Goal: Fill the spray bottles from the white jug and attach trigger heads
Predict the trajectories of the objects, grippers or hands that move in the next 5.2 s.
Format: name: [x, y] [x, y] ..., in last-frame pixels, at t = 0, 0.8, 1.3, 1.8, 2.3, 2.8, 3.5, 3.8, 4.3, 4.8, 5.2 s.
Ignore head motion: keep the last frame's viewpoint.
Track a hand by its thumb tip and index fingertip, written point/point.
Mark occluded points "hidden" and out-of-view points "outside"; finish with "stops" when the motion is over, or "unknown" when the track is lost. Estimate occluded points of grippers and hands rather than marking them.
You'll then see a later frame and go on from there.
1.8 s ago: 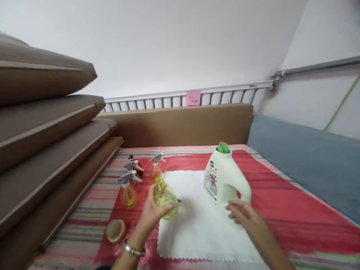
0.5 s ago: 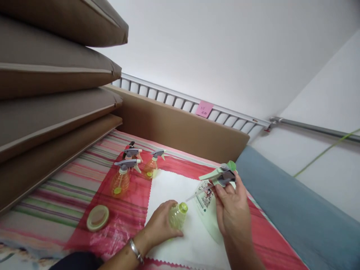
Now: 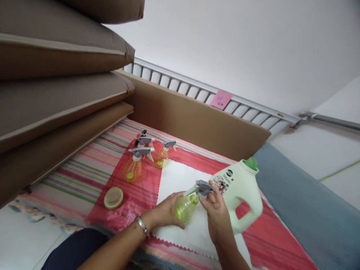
grey and pale green trigger head: [203, 187] [197, 193] [198, 193] [200, 193] [201, 195] [202, 195] [203, 194] [202, 194] [202, 199] [198, 194] [199, 193]
left hand: [187, 233]/[187, 193] [185, 233]/[185, 197] [185, 233]/[183, 197] [185, 234]/[183, 198] [185, 234]/[183, 198] [185, 232]/[184, 199] [184, 235]/[183, 199] [185, 234]/[184, 199] [185, 233]/[184, 198] stops
right hand: [201, 195]/[210, 180] [194, 200]/[196, 195] [191, 201]/[194, 189] [195, 201]/[194, 192] [191, 202]/[193, 193] [190, 203]/[190, 193] [224, 201]/[225, 193] [209, 193]/[208, 186] [205, 193]/[204, 186] [200, 194]/[195, 186] [207, 186]/[194, 183]

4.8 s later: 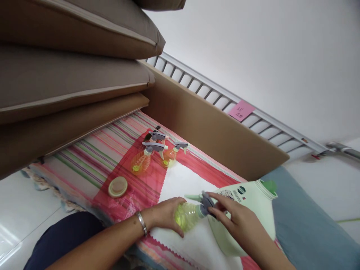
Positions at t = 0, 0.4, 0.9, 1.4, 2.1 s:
grey and pale green trigger head: [206, 203] [207, 203] [208, 205] [209, 209] [198, 200]
right hand: [211, 205]/[205, 195] [220, 199]/[205, 192] [212, 208]/[205, 196] [208, 211]/[214, 204] [205, 226]/[203, 213]

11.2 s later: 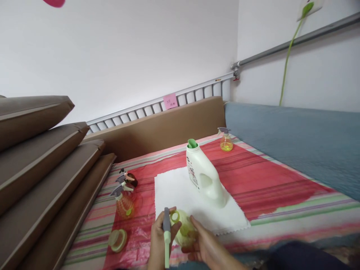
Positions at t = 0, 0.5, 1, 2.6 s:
white detergent jug with green spout: [204, 175] [204, 175] [204, 175] [233, 203]
clear yellow spray bottle: [184, 230] [185, 213] [184, 212] [182, 208]
grey and pale green trigger head: [166, 225] [178, 220] [177, 211] [179, 213]
left hand: [180, 221]/[174, 210] [182, 216]/[178, 205] [177, 213]/[176, 203] [181, 215]/[178, 201]
right hand: [191, 214]/[181, 225] [188, 207]/[187, 203] [186, 221]/[183, 206] [229, 194]/[237, 196]

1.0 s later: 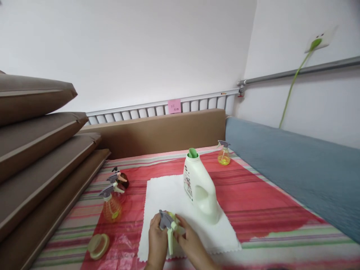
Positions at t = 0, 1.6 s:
white detergent jug with green spout: [200, 187] [226, 224]
right hand: [175, 234]/[174, 217] [226, 213]/[234, 216]

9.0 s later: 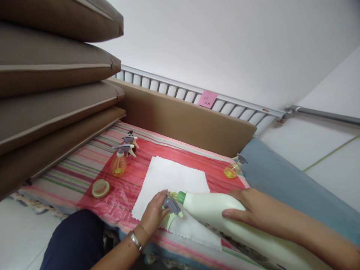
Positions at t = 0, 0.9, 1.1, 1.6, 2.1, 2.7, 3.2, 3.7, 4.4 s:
white detergent jug with green spout: hidden hidden [237, 233] [223, 182] [216, 182] stops
grey and pale green trigger head: [173, 206] [169, 203] [168, 202] [165, 199] [164, 199] [164, 199] [156, 175] [184, 174] hidden
left hand: [167, 208]/[171, 193] [167, 205]/[169, 193] [166, 204]/[169, 193] [167, 203]/[168, 192] [169, 202]/[168, 192] [167, 203]/[168, 191] [170, 178]/[166, 167] [198, 174]/[190, 164] unknown

